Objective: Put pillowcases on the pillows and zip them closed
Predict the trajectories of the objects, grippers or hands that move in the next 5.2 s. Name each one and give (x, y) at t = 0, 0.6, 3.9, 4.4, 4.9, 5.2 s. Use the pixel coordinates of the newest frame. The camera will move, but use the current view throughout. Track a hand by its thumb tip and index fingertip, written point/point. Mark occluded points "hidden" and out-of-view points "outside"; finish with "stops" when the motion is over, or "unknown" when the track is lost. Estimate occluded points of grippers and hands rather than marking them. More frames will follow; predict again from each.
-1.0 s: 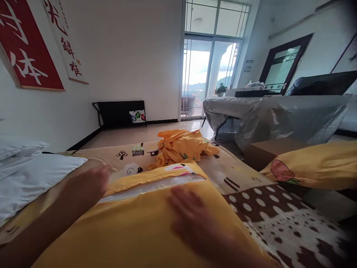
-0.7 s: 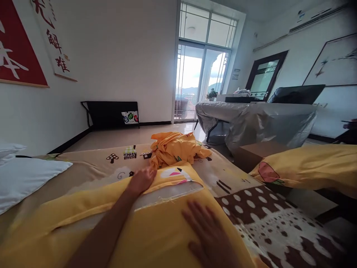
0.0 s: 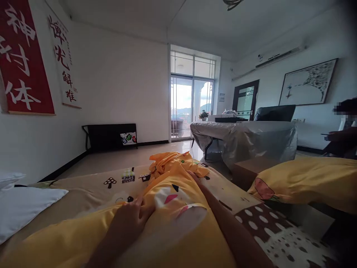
pillow in yellow cartoon pillowcase: (142, 227) (138, 234) (148, 231) (149, 231) (146, 231) (144, 233)
left hand: (153, 204)/(147, 209) (165, 230)/(172, 212) unknown

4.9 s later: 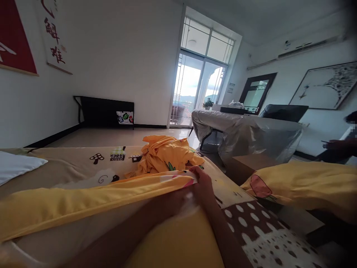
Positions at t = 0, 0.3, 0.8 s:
left hand: (189, 199)/(193, 188) (195, 216)/(194, 216) (191, 213)/(193, 216)

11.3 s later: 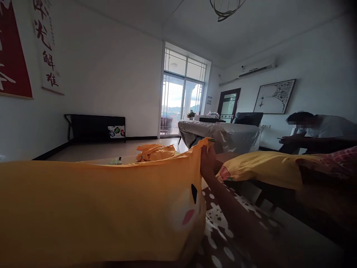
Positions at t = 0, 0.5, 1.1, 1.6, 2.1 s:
pillow in yellow cartoon pillowcase: (106, 208) (120, 214) (98, 209) (92, 207) (97, 196)
right hand: (206, 145)/(206, 150) (215, 145)/(215, 153) (187, 139)/(184, 143) (184, 132)/(182, 136) (161, 177)/(160, 188)

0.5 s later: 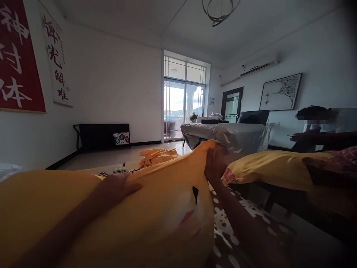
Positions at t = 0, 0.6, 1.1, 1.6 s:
pillow in yellow cartoon pillowcase: (117, 216) (96, 211) (91, 209) (96, 199)
left hand: (142, 178)/(136, 178) (108, 178)/(101, 180) (166, 146)/(157, 151) (161, 132)/(153, 136)
right hand: (210, 147)/(211, 154) (182, 143)/(181, 146) (178, 135)/(176, 140) (159, 180)/(159, 191)

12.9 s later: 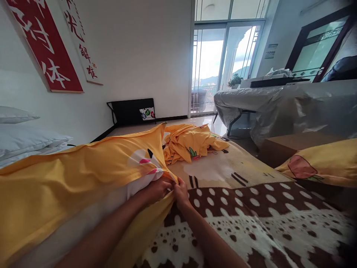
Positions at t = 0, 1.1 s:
left hand: (171, 191)/(174, 195) (172, 184)/(170, 182)

